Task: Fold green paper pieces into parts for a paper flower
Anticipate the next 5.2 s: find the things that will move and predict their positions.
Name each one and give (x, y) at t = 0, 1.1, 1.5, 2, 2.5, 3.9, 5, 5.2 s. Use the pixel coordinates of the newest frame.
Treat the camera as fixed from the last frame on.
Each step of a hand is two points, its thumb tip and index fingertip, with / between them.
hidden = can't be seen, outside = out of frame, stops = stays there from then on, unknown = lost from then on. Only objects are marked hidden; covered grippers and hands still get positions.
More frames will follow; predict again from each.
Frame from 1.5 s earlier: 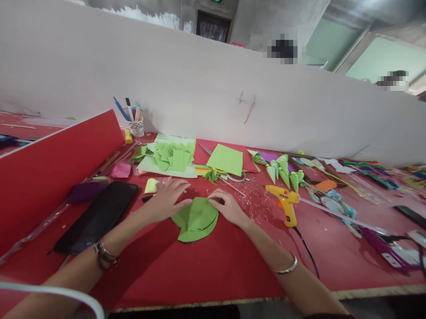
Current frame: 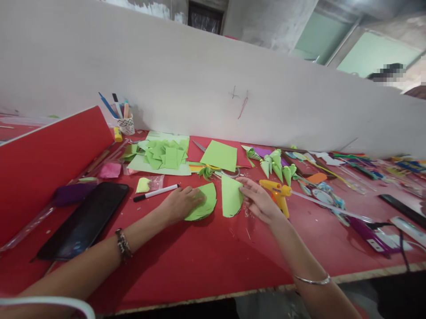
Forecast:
stack of green quarter-circle papers: (202, 203) (203, 194) (197, 192) stops
green quarter-circle paper piece: (231, 196) (206, 233) (210, 230) (200, 228) (199, 227) (200, 234) (204, 229) (204, 228)
left hand: (192, 203)/(205, 200) (193, 193)/(207, 181) (183, 236)/(205, 206) (190, 234)/(191, 235) (187, 245)/(192, 237) (192, 261)/(202, 237) (194, 246)/(197, 246) (198, 245)/(200, 243)
right hand: (240, 189)/(237, 181) (216, 217)/(208, 207) (217, 212)/(209, 202) (203, 258)/(198, 225) (206, 243)/(200, 245) (215, 240)/(210, 246) (220, 233)/(211, 229) (215, 251)/(210, 243)

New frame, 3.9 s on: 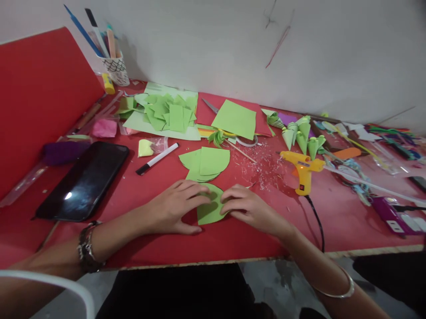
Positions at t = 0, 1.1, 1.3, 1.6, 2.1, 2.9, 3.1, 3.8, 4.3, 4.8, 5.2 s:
green quarter-circle paper piece: (210, 204) (214, 199) (214, 198) (214, 196) (214, 196) stops
left hand: (201, 229)/(212, 207) (203, 214)/(205, 214) (206, 214)/(208, 211) (208, 207)/(210, 208) (207, 204)/(202, 206) (205, 200)/(194, 204) (203, 200)/(195, 202) (204, 200)/(195, 203) (207, 202)/(197, 203) (202, 205)/(192, 208) (204, 198)/(188, 204)
right hand: (226, 210)/(220, 216) (233, 204)/(222, 200) (226, 221)/(220, 213) (226, 215)/(223, 214) (229, 212)/(225, 213) (227, 208)/(228, 214) (228, 209)/(228, 214) (237, 210)/(233, 212) (218, 207)/(220, 206) (222, 208)/(220, 211) (221, 207)/(223, 214)

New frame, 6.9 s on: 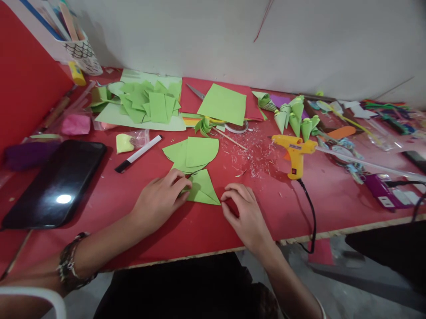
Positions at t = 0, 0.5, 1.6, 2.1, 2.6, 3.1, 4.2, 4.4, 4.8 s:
left hand: (187, 190)/(187, 189) (196, 195)/(199, 183) (204, 197)/(195, 197) (204, 197)/(195, 197) (204, 198)/(196, 197) (203, 196)/(196, 196) (192, 194)/(193, 182) (190, 187)/(192, 182) (190, 187)/(194, 183)
right hand: (230, 203)/(224, 202) (215, 207)/(210, 199) (220, 204)/(218, 208) (222, 204)/(220, 207) (226, 208)/(215, 202) (221, 218)/(209, 203) (213, 218)/(203, 201) stops

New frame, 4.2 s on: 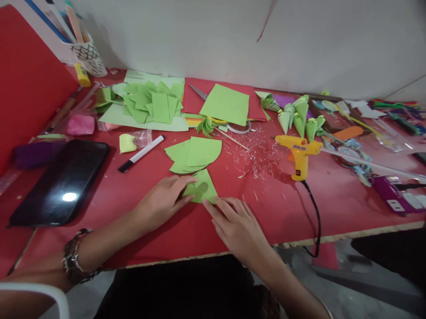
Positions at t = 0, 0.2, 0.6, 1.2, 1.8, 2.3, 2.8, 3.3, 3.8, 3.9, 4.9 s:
left hand: (194, 194)/(195, 182) (191, 187)/(194, 182) (191, 187)/(196, 183) (194, 216)/(202, 201) (176, 223)/(190, 201) (176, 222)/(188, 201) (194, 206)/(201, 190) (207, 201)/(202, 197) (207, 199)/(199, 198) stops
right hand: (215, 218)/(204, 201) (214, 217)/(204, 201) (214, 217)/(204, 201) (214, 217)/(204, 201) (215, 219)/(205, 201) (234, 222)/(222, 207) (224, 212)/(216, 198) (221, 201)/(216, 198) (221, 198)/(220, 202) (221, 197)/(220, 202) (229, 197)/(224, 192)

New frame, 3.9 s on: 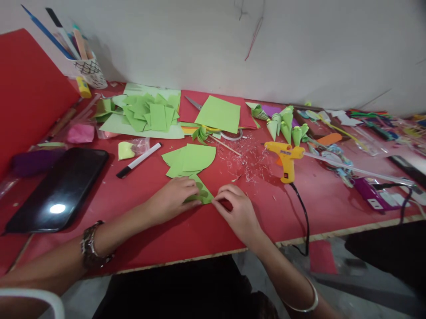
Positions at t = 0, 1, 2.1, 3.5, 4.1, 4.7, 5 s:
green quarter-circle paper piece: (200, 192) (200, 192) (200, 191) (196, 190) (194, 191) (195, 193) (197, 204)
left hand: (203, 202)/(195, 202) (202, 200)/(195, 202) (198, 196)/(191, 199) (191, 211)/(202, 208) (165, 211)/(182, 210) (162, 216)/(181, 212) (169, 217)/(180, 218)
right hand: (216, 200)/(215, 204) (224, 200)/(218, 195) (221, 214)/(206, 203) (218, 218)/(207, 203) (221, 219)/(208, 202) (230, 210)/(214, 198) (217, 201)/(188, 198)

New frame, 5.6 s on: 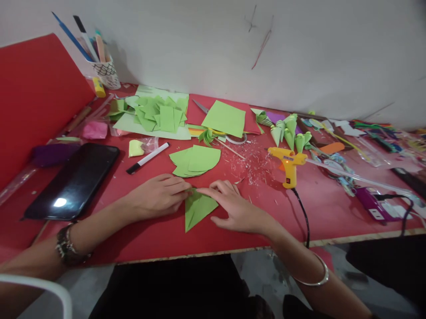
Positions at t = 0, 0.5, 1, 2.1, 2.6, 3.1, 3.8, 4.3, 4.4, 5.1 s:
green quarter-circle paper piece: (198, 207) (194, 208) (189, 207) (193, 202) (191, 203) (192, 203) (189, 205) (185, 205) stops
left hand: (182, 200)/(193, 195) (187, 207)/(198, 194) (184, 211)/(194, 202) (186, 218)/(183, 215) (183, 217)/(181, 218) (184, 222)/(179, 221) (178, 221)/(183, 215) (178, 218)/(181, 215) (177, 219)/(182, 215) (178, 217)/(178, 217)
right hand: (213, 214)/(198, 189) (216, 210)/(196, 205) (201, 206)/(197, 208) (196, 200)/(203, 203) (197, 198)/(202, 203) (197, 199)/(202, 202) (191, 221)/(186, 220) (183, 221)/(185, 217) stops

